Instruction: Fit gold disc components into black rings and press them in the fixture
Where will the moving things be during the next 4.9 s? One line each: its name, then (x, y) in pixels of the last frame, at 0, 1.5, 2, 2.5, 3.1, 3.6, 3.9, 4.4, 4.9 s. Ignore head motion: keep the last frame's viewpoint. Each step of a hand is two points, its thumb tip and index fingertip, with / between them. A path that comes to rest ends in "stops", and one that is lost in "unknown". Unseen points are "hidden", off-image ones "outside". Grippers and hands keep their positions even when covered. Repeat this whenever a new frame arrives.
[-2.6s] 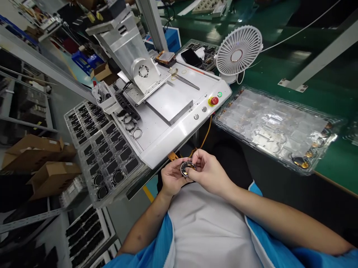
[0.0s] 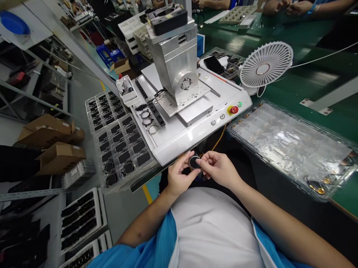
black ring: (195, 162) (106, 168) hidden hidden hidden hidden hidden hidden hidden
black and gold disc: (195, 162) (106, 168) hidden hidden hidden hidden hidden hidden hidden
black ring: (111, 179) (111, 179) (111, 179) (113, 64) (165, 18) (172, 5) (172, 5) hidden hidden
black ring: hidden (169, 20) (169, 20) outside (244, 119) (232, 124) (226, 140) (206, 166) (206, 168)
black and gold disc: (316, 186) (316, 186) (316, 186) (316, 186) (316, 186) (316, 186) (316, 186) (316, 186) (317, 177)
left hand: (200, 170)/(191, 152) (113, 174)/(114, 174) (101, 163)/(104, 169) (126, 41)/(127, 63) (182, 29)/(174, 30) (190, 126)/(187, 98) (203, 164)/(204, 153) (208, 172)/(206, 158) (209, 174)/(207, 162)

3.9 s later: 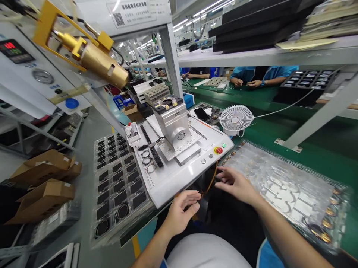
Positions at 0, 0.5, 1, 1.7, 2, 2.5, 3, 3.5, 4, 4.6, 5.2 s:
black ring: (218, 179) (202, 208) (203, 210) (195, 216) (194, 219) (187, 208) (194, 219) (204, 220) (203, 221) (184, 215) (185, 214)
black and gold disc: (319, 232) (319, 232) (317, 220) (199, 187) (196, 190) (189, 186) (188, 190) (201, 189) (204, 195) (184, 216) (184, 213)
left hand: (198, 205)/(198, 193) (205, 215)/(203, 198) (206, 217)/(204, 203) (192, 229)/(196, 191) (191, 232)/(192, 188) (185, 215)/(188, 187) (201, 235)/(187, 192) (212, 241)/(202, 198) (210, 239)/(206, 201) (189, 235)/(181, 205) (189, 231)/(179, 204)
right hand: (216, 183)/(215, 168) (225, 209)/(223, 193) (322, 228)/(314, 218) (203, 186)/(197, 180) (201, 189)/(198, 191) (197, 149)/(205, 152) (199, 174)/(204, 174) (202, 189)/(201, 191) (203, 195)/(205, 196) (182, 218)/(194, 212) (184, 217)/(192, 209)

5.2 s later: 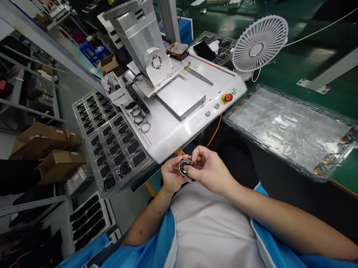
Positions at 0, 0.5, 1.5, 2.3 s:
black ring: (186, 167) (188, 164) (174, 152) (174, 157)
black and gold disc: (186, 167) (188, 164) (174, 152) (174, 157)
left hand: (192, 181)/(179, 159) (193, 178)/(179, 157) (178, 158)/(173, 147) (185, 165)/(167, 146)
right hand: (186, 170)/(194, 162) (183, 163)/(196, 158) (187, 123)/(196, 123) (176, 152)/(185, 155)

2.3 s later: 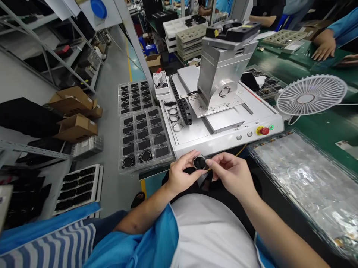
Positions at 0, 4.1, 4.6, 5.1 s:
black ring: (200, 162) (116, 175) (116, 175) hidden
black and gold disc: (200, 162) (116, 175) (116, 175) hidden
left hand: (206, 173)/(197, 150) (156, 157)/(157, 151) outside (102, 165)/(116, 159)

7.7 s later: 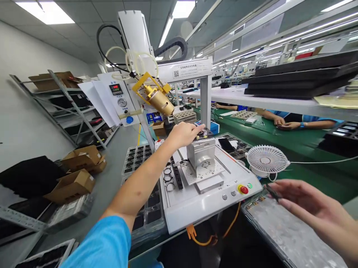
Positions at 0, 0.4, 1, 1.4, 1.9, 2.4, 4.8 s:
black ring: (272, 193) (259, 197) (247, 206) (228, 244) (225, 253) (218, 257) (229, 265)
clear plastic tray with white liner: (285, 238) (285, 238) (285, 238) (285, 238) (285, 238) (318, 249) hidden
left hand: (207, 127)/(197, 140) (200, 146)/(203, 136) (204, 197)/(203, 170) (214, 255)/(215, 238) (226, 261)/(226, 245) outside/(223, 254) outside/(230, 264)
right hand: (276, 199)/(272, 184) (260, 198)/(258, 189) (242, 203)/(248, 185) (227, 249)/(228, 217) outside outside unknown

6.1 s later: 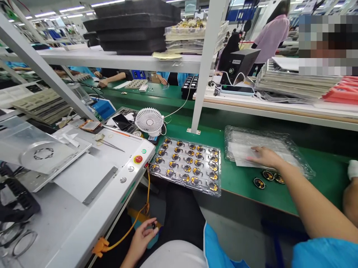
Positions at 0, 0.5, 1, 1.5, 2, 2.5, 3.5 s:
black ring: (153, 226) (154, 224) (154, 231) outside outside outside outside
black and gold disc: (156, 168) (156, 168) (156, 168) (157, 166) (84, 257) outside (76, 263)
left hand: (156, 230)/(156, 220) (157, 229)/(157, 219) (156, 239)/(156, 224) outside/(133, 258) outside/(104, 245) outside/(105, 261) outside/(88, 255)
right hand: (247, 158)/(252, 149) (250, 164)/(249, 155) (209, 159)/(208, 156) (158, 171)/(159, 167) (113, 251)/outside (104, 255)/(87, 257) (113, 176)/(125, 170)

